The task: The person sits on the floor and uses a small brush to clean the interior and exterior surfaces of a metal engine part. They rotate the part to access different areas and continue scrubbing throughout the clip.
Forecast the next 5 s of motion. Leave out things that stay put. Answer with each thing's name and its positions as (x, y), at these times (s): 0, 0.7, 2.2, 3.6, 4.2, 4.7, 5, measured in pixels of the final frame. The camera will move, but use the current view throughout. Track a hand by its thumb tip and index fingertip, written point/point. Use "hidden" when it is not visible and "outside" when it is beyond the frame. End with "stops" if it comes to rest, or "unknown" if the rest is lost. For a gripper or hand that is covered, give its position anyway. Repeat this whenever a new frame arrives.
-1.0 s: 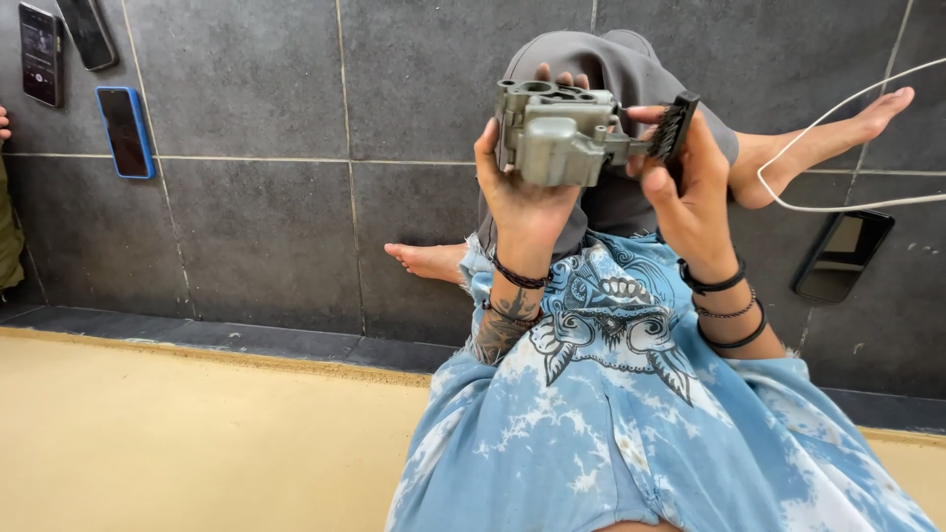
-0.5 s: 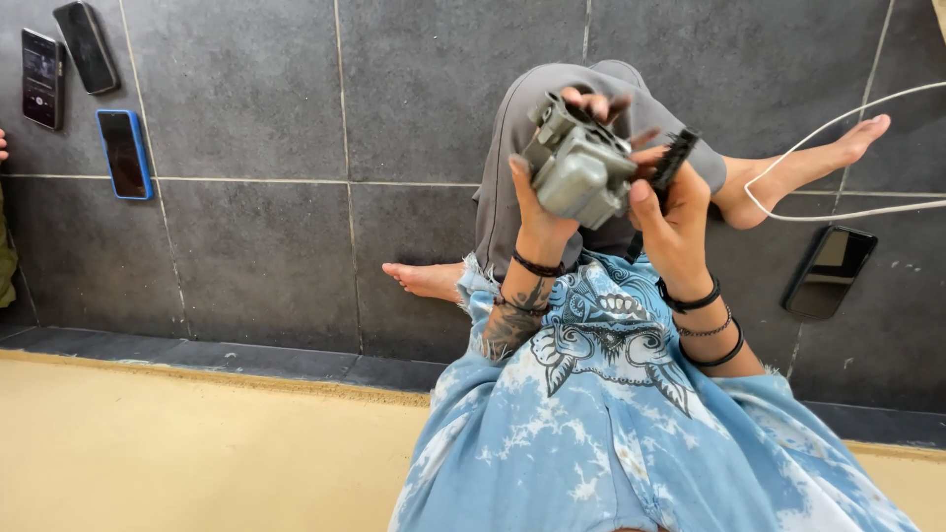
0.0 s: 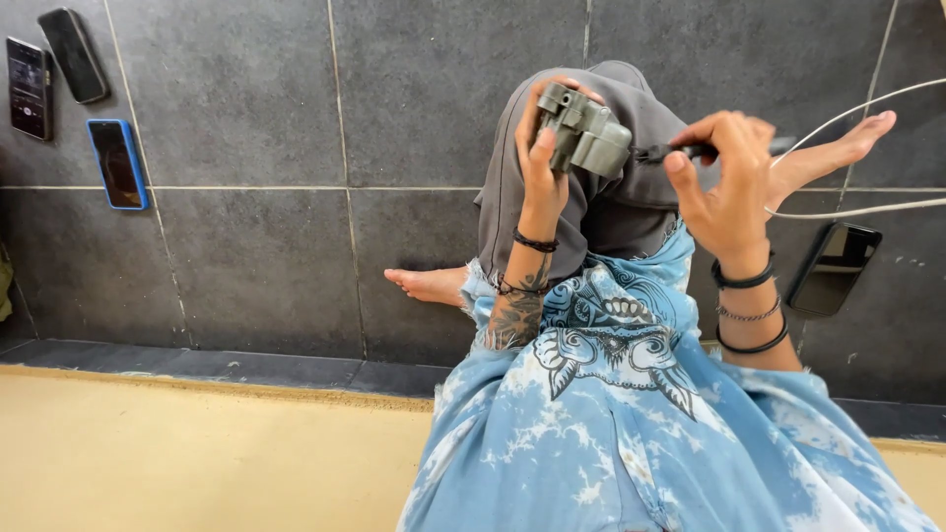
gray metal carburetor body: (582, 132) (600, 133) (603, 134) (594, 174) (561, 127) (568, 135) (577, 139)
small black cleaning brush: (707, 149) (711, 78) (696, 75) (763, 74) (659, 166) (642, 182) (649, 186)
left hand: (549, 127)/(572, 89) (590, 134)/(599, 101) (580, 132)/(599, 103) (516, 186)/(592, 127) (498, 115)/(559, 78) (536, 117)/(565, 88) (556, 135)/(567, 100)
right hand: (663, 161)/(685, 142) (602, 187)/(658, 135) (614, 157)/(671, 109) (711, 136)/(725, 81) (652, 172)/(672, 133) (614, 163)/(605, 132) (621, 168)/(614, 139)

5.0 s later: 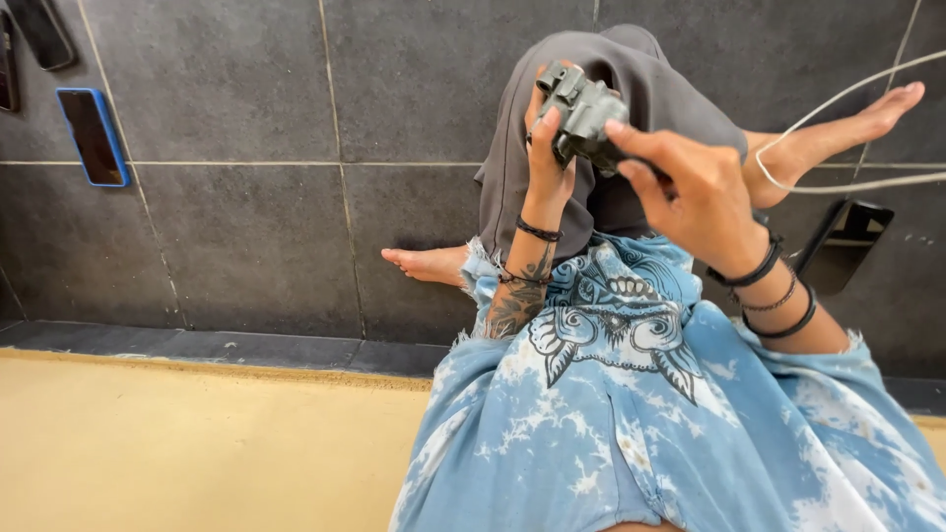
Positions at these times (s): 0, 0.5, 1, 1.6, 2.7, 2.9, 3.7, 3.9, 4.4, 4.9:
gray metal carburetor body: (579, 115) (585, 124) (583, 116) (589, 117) (583, 121) (590, 119) (610, 133) (600, 130) (619, 164) (620, 176)
small black cleaning brush: (656, 168) (678, 147) (698, 134) (690, 102) (724, 95) (731, 82) (721, 60) (756, 64) (707, 108) (719, 106)
left hand: (557, 112)/(570, 72) (560, 116)/(572, 77) (552, 97)/(581, 64) (562, 99)/(586, 71) (555, 111)/(578, 76) (560, 110)/(581, 75) (562, 126)/(613, 97) (537, 124)/(599, 97) (580, 138)/(638, 134) (588, 145)/(638, 143)
right hand: (627, 149)/(620, 117) (644, 141)/(639, 105) (649, 159)/(638, 119) (642, 155)/(672, 84) (629, 168)/(662, 121) (640, 155)/(674, 105) (645, 121)/(697, 82) (682, 122)/(708, 80) (642, 192)/(676, 130) (642, 201)/(679, 137)

